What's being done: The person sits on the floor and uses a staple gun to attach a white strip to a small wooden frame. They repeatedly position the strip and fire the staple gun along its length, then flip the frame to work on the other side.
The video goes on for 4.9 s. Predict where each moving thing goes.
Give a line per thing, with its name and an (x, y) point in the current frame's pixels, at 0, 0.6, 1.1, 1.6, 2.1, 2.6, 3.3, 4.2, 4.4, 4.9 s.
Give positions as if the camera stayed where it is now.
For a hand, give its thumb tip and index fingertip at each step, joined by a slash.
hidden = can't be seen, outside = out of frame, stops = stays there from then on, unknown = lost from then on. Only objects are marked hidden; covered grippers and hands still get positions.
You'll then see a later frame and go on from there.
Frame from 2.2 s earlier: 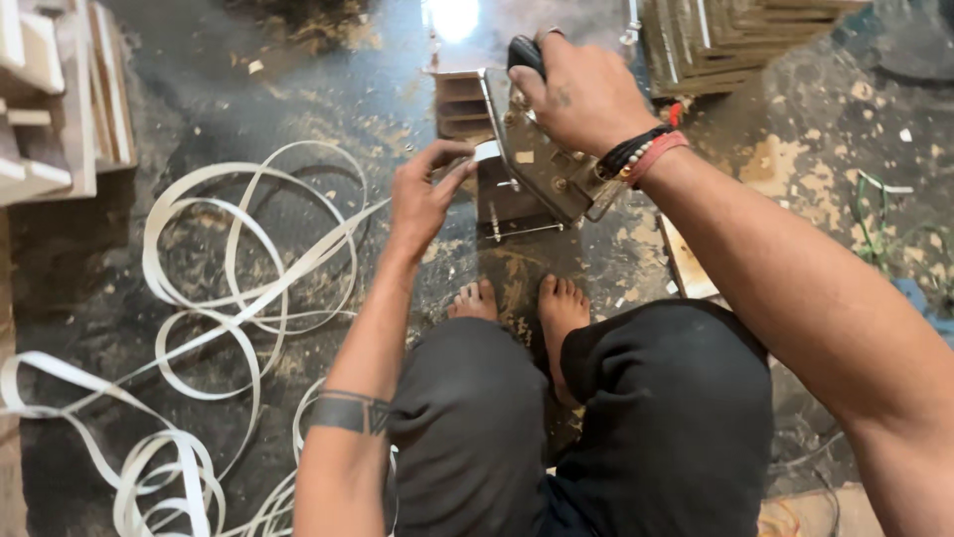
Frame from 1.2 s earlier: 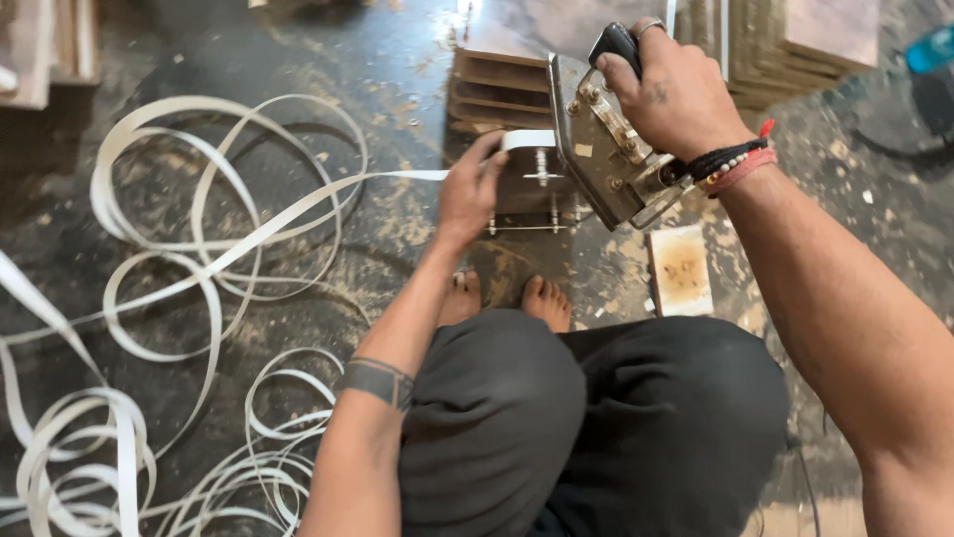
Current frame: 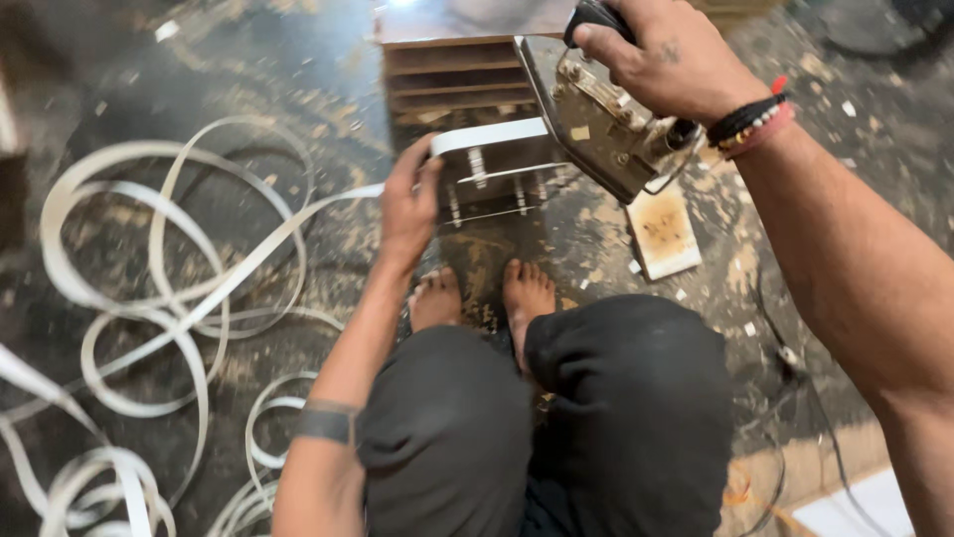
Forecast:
metal clothes iron with black handle: (604, 119) (440, 149) (562, 127) (649, 152) (655, 225) (674, 195) stops
long white edge banding strip: (201, 313) (199, 310) (221, 296) (260, 274) (302, 249) (252, 279) (207, 304) (213, 300) (206, 302) (222, 297)
wooden shelf panel with metal rails: (499, 161) (470, 194) (480, 168) (494, 166) (487, 169) (510, 163) (537, 151) (562, 152) (549, 161) (556, 173)
left hand: (436, 159)/(433, 138) (441, 154)/(440, 132) (433, 155)/(432, 135) (411, 171)/(412, 152) (410, 179)/(409, 162) (417, 172)/(418, 152) (448, 179)/(443, 164) (455, 182)/(454, 166) (470, 184)/(450, 144) (472, 173)/(469, 152)
right hand: (588, 33)/(600, 25) (411, 69)/(432, 42) (542, 53)/(559, 26) (681, 81)/(659, 110) (648, 190)/(650, 187) (611, 44)/(540, 70) (376, 187)/(357, 140) (426, 175)/(397, 131) (383, 204)/(364, 161) (643, 53)/(591, 76)

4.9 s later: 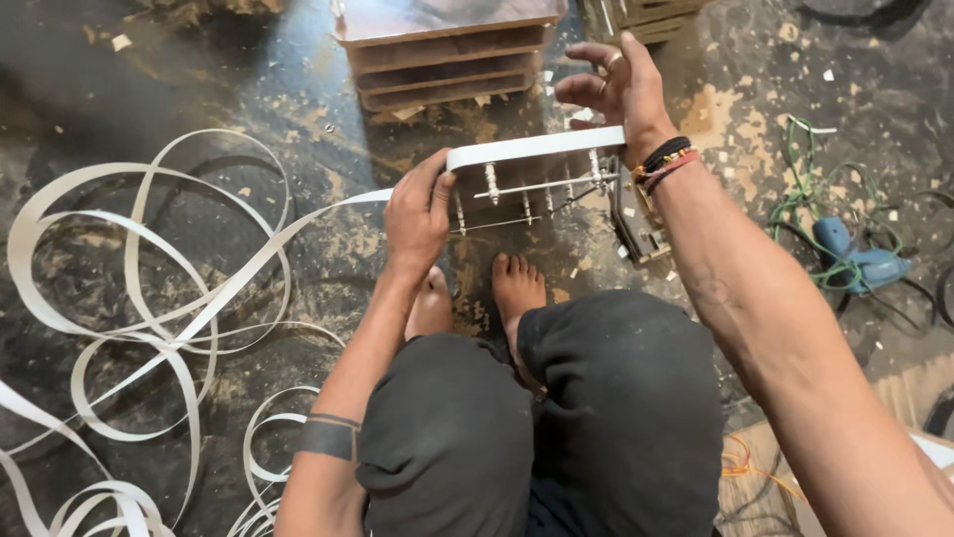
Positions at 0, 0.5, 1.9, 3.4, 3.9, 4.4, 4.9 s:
metal clothes iron with black handle: (638, 224) (638, 224) (638, 224) (638, 224) (644, 192) (585, 136) (543, 129)
long white edge banding strip: (201, 321) (211, 304) (213, 319) (259, 285) (251, 291) (238, 290) (242, 298)
wooden shelf panel with metal rails: (537, 164) (548, 157) (506, 169) (466, 200) (435, 204) (434, 209) (429, 210)
left hand: (450, 172)/(446, 149) (449, 186)/(445, 174) (453, 176)/(439, 149) (499, 185)/(500, 170) stops
right hand: (618, 34)/(566, 61) (393, 153)/(422, 156) (493, 148)/(460, 97) (604, 134)/(623, 112) (644, 148)/(643, 159) (615, 73)/(597, 114) (536, 91)/(566, 83)

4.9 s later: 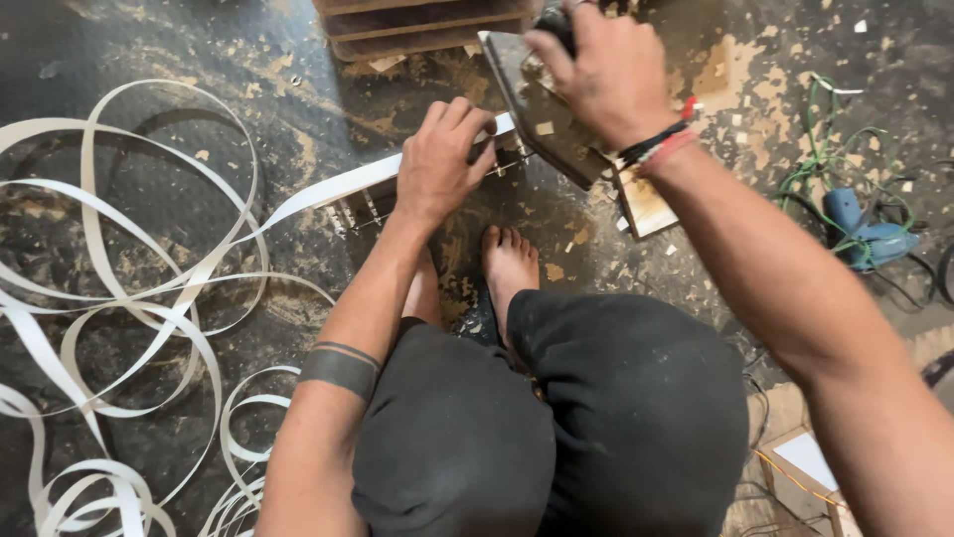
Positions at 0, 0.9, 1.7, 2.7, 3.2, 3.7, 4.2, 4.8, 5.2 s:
metal clothes iron with black handle: (544, 112) (533, 101) (590, 116) (647, 172) stops
long white edge banding strip: (194, 283) (193, 286) (148, 282) stops
wooden shelf panel with metal rails: (410, 176) (427, 155) (441, 165) (439, 165) (431, 163) (443, 156) (443, 151) (443, 157) (430, 166)
left hand: (492, 147)/(488, 128) (473, 236)/(473, 217) (461, 159)/(453, 147) (461, 161)/(451, 145) (445, 163)/(443, 136) (443, 152)/(447, 136) (452, 148)/(451, 128) (447, 154)/(450, 136) (443, 159)/(443, 150)
right hand: (533, 38)/(568, 28) (507, 40)/(555, 23) (604, 37)/(619, 72) (555, 32)/(497, 62) (427, 97)/(422, 49) (510, 75)/(506, 60) (525, 124)/(521, 98) (503, 25)/(511, 4) (431, 96)/(433, 61)

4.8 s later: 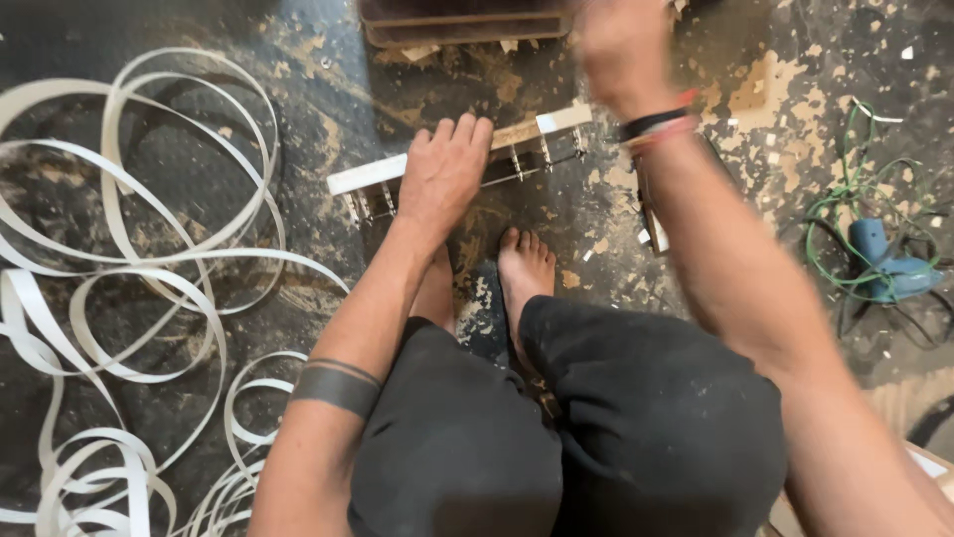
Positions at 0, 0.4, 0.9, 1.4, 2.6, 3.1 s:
long white edge banding strip: (157, 261) (157, 261) (157, 261) (157, 261) (157, 261) (95, 310)
left hand: (474, 151)/(479, 132) (469, 156)/(471, 146) (482, 163)/(475, 148) (512, 169)/(531, 159) (278, 182)/(247, 159) (292, 192)/(283, 179)
right hand: (547, 22)/(555, 1) (464, 90)/(469, 54) (580, 38)/(547, 38) (606, 115)/(556, 124) (519, 238)/(510, 236) (488, 229)/(483, 222)

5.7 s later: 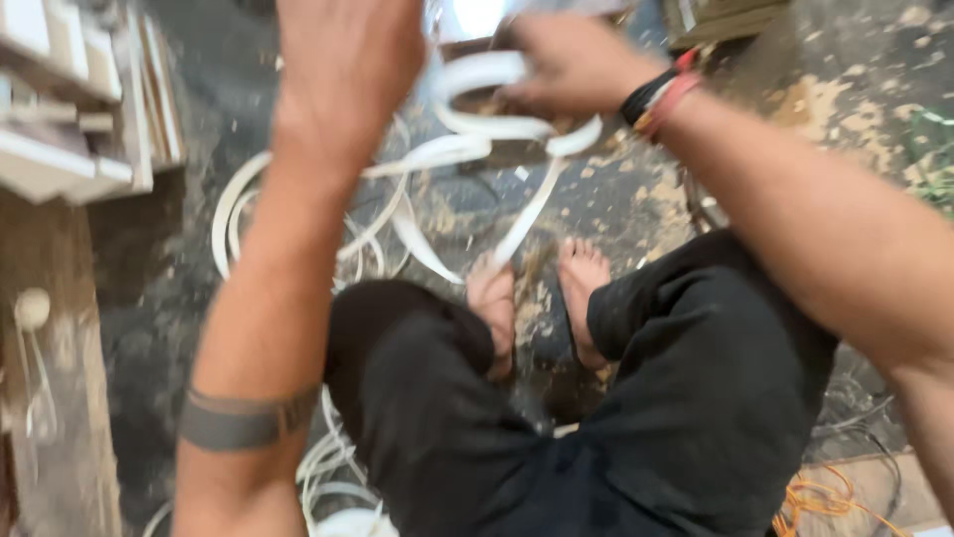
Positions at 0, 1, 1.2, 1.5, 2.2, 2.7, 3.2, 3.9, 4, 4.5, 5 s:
long white edge banding strip: (373, 209) (370, 231) (367, 225) (356, 214) (324, 189) (329, 210) (347, 212) (339, 207) (340, 206) (336, 210) (328, 212)
wooden shelf panel with metal rails: (499, 18) (499, 18) (499, 18) (499, 18) outside hidden (559, 105) (607, 97) (602, 103) (580, 96) (558, 65)
right hand: (499, 97)/(498, 58) (506, 134)/(509, 126) (499, 100)/(507, 103) (610, 51)/(614, 43) (568, 10)/outside outside (636, 145)/(624, 126) (566, 155)/(552, 137) (567, 158)/(553, 143) (572, 161)/(557, 148) (667, 118)/(678, 94)

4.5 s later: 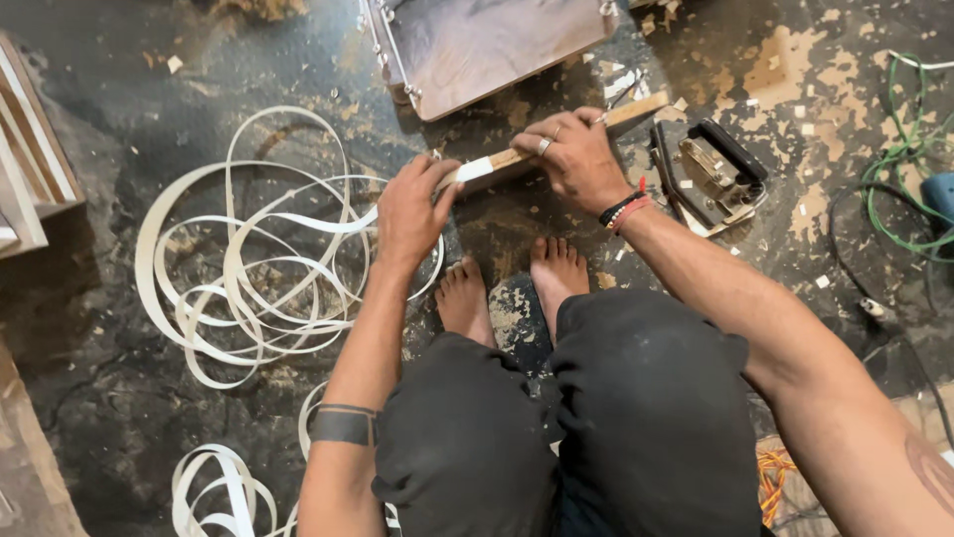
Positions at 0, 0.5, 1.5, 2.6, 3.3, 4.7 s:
metal clothes iron with black handle: (710, 173) (710, 173) (544, 165) (442, 184) (437, 187) (708, 158)
long white edge banding strip: (268, 261) (258, 265) (242, 281) (233, 294) (246, 297) (291, 255)
wooden shelf panel with metal rails: (552, 146) (536, 137) (473, 188) (441, 194) (473, 173) (548, 144)
left hand: (461, 187)/(454, 167) (466, 186)/(458, 169) (472, 181)/(465, 165) (433, 201)/(419, 181) (455, 197)/(443, 181) (452, 186)/(447, 179)
right hand: (537, 158)/(518, 145) (639, 99)/(650, 70) (558, 109)/(571, 87) (430, 125)/(448, 95) (431, 130)/(448, 100) (716, 105)/(737, 93)

